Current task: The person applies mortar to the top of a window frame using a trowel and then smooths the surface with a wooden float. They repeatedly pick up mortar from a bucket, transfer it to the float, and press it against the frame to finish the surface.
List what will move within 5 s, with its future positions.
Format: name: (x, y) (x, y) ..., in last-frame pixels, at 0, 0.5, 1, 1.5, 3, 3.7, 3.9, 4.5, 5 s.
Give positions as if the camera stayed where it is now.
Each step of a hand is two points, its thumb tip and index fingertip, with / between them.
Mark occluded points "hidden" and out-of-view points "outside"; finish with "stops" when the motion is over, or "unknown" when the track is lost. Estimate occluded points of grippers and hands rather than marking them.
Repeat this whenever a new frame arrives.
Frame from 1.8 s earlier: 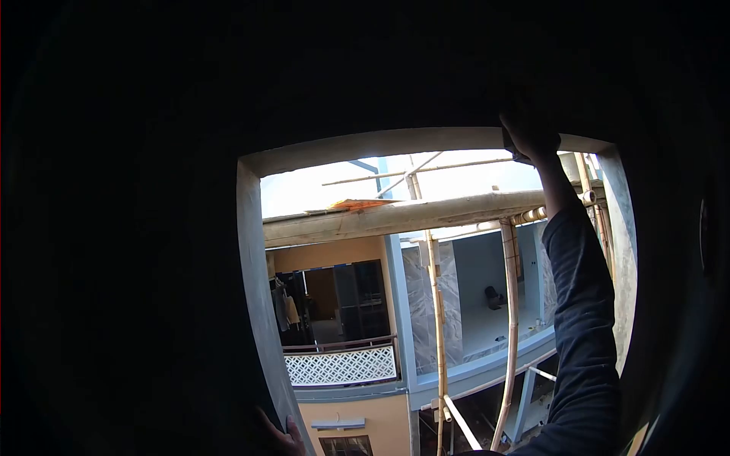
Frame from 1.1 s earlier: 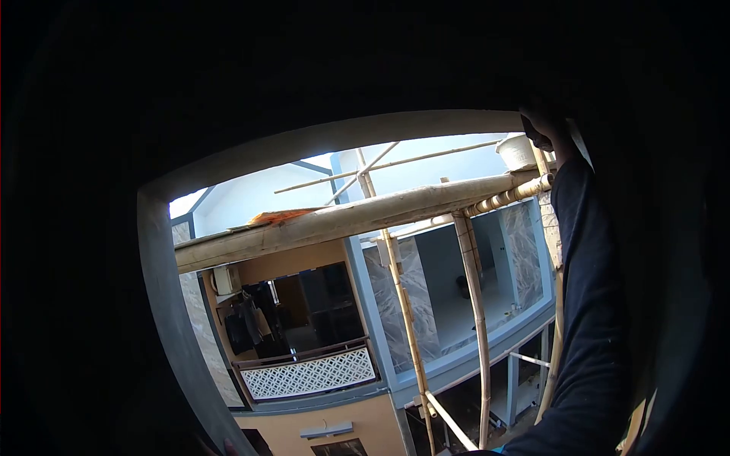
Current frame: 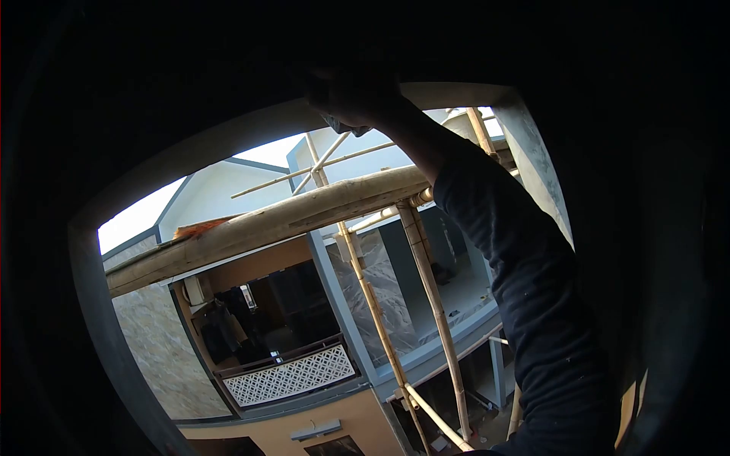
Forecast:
dark rectangular float block: (339, 112) (480, 111) (458, 97) (340, 123) (254, 130) (253, 119) (157, 176) (175, 150) (108, 221)
right hand: (322, 87)/(331, 61) (480, 80)/(501, 72) (452, 81)/(485, 82) (325, 139)/(372, 106) (222, 141)/(277, 115) (219, 119)/(281, 102) (142, 190)/(171, 160) (148, 154)/(197, 132) (103, 237)/(114, 210)

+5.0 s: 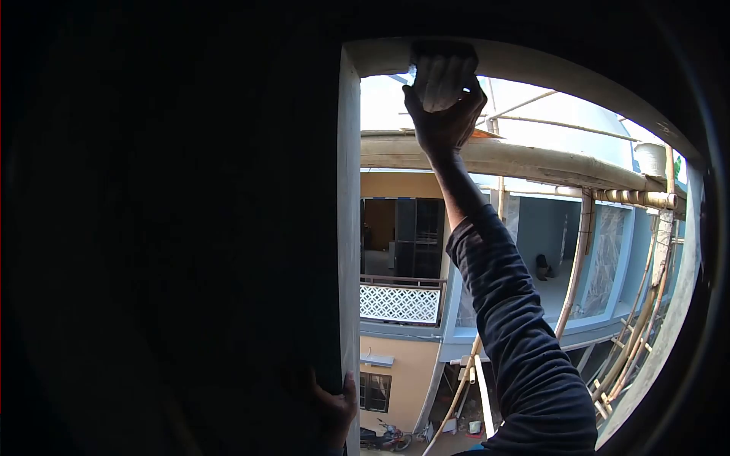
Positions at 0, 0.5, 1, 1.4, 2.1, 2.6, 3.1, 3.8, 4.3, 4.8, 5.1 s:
dark rectangular float block: (441, 73) (424, 49) (409, 87) (460, 3) (334, 19) outside outside outside outside (391, 8) (382, 2)
left hand: (348, 376)/(306, 366) (352, 377)/(310, 367) (349, 377)/(306, 365) (351, 374)/(308, 361) (351, 371)/(307, 356) (344, 267)/(292, 221) (348, 86)/(327, 37) (344, 89)/(330, 37) (343, 92)/(325, 38) (349, 91)/(332, 36) (342, 89)/(320, 41)
right hand: (407, 86)/(468, 67) (383, 49)/(457, 36) (394, 101)/(434, 73) (435, 32)/outside (342, 27)/outside (349, 12)/outside outside (457, 12)/outside (464, 24)/outside (413, 22)/outside (403, 17)/outside

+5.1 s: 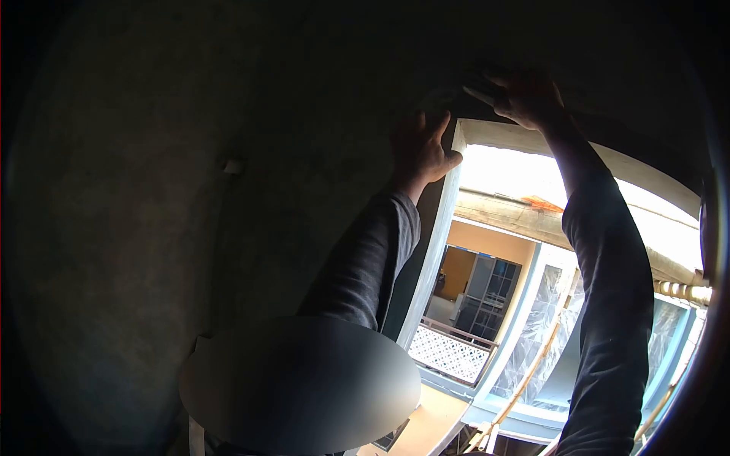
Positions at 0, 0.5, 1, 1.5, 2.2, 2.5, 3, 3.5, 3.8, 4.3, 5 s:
dark rectangular float block: (489, 89) (486, 81) (444, 103) (451, 97) (536, 117) (563, 135) hidden hidden (665, 368) outside outside
left hand: (452, 153)/(442, 111) (452, 160)/(426, 132) (453, 173)/(415, 145) (454, 175)/(420, 144) unknown
right hand: (503, 104)/(490, 67) (495, 95)/(473, 68) (468, 108)/(444, 82) (467, 109)/(455, 76) (527, 106)/(534, 75) (550, 113)/(564, 82) unknown

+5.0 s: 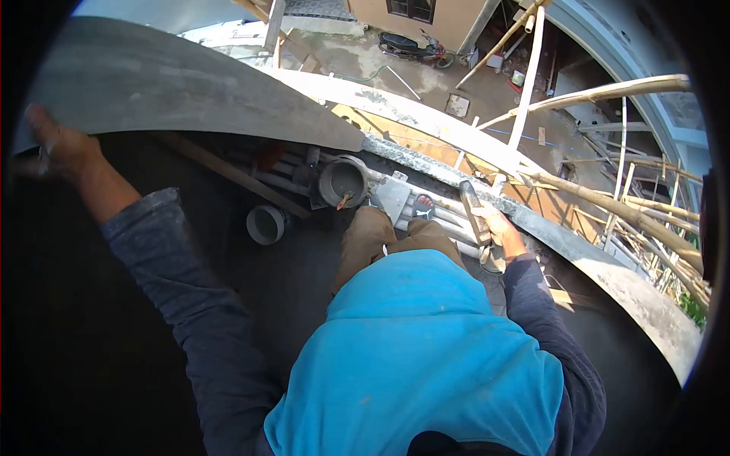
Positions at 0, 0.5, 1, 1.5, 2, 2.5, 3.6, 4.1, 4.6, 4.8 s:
dark rectangular float block: (476, 217) (479, 286) (481, 281) (505, 232) (416, 207) (411, 207) (409, 206) (430, 198) (520, 169) (511, 152)
wooden-handled metal trowel: hidden (490, 248) (490, 248) (490, 248) (489, 247) (486, 248) (493, 249) (497, 244) (538, 189) (549, 172)
right hand: (476, 207)/(475, 204) (477, 278)/(486, 279) (487, 276)/(483, 275) (513, 242)/(504, 226) (484, 255)/(490, 263) (479, 250)/(479, 254) (487, 253)/(487, 255) (491, 255)/(484, 260) (537, 228)/(537, 220) (550, 222)/(546, 210)

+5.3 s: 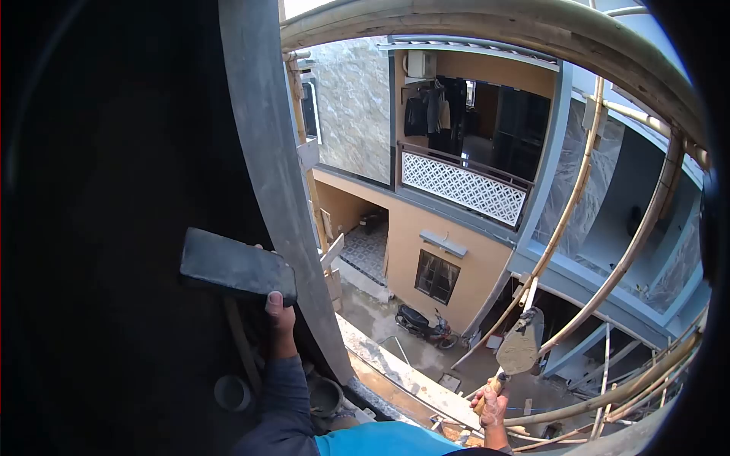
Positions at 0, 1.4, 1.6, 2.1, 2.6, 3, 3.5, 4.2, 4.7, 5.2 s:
dark rectangular float block: (237, 267) (288, 156) (302, 154) (292, 149) (282, 147) (283, 143) (291, 147) (286, 147) (291, 148) (292, 147)
wooden-handled metal trowel: (519, 348) hidden hidden hidden outside hidden outside outside hidden outside
left hand: (271, 291)/(255, 252) (295, 199)/(270, 143) (307, 193)/(287, 141) (303, 191)/(274, 139) (296, 190)/(265, 137) (299, 186)/(268, 136) (301, 186)/(277, 138) (298, 188)/(272, 136) (303, 188)/(276, 138) (302, 191)/(278, 138)

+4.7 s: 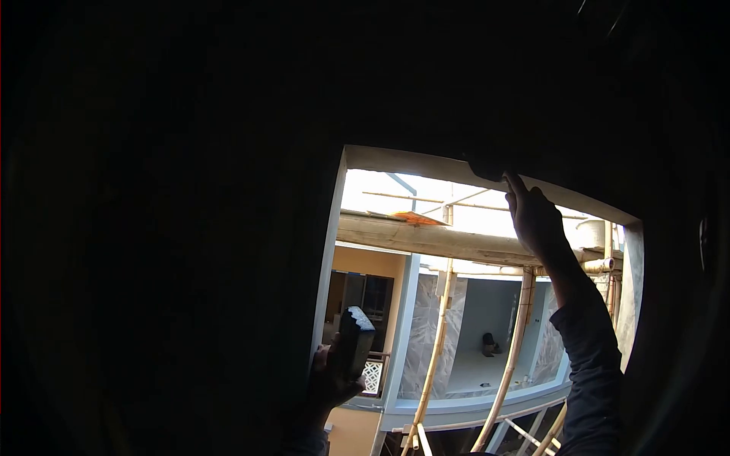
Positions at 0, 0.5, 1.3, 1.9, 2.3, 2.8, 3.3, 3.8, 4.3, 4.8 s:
dark rectangular float block: (352, 344) (353, 343) (352, 345) (349, 344) (349, 344) (351, 342) (335, 388) (380, 411) (456, 378) (579, 338)
wooden-handled metal trowel: (488, 168) (422, 161) (475, 169) (594, 211) (586, 208) (571, 203) (590, 187) (567, 175) (607, 192) (597, 314)
left hand: (358, 377)/(344, 335) (360, 379)/(341, 335) (356, 376)/(342, 334) (353, 377)/(344, 336) (357, 376)/(342, 335) (373, 377)/(339, 338) (357, 414)/(328, 385) (399, 430)/(371, 412) (474, 401)/(455, 376) (573, 329)/(584, 338)
right hand: (509, 193)/(511, 167) (452, 183)/(446, 157) (496, 208)/(497, 172) (599, 233)/(604, 219) (594, 234)/(598, 217) (586, 229)/(590, 211) (607, 222)/(613, 210) (606, 183)/(606, 168) (630, 205)/(632, 186) (600, 339)/(609, 331)

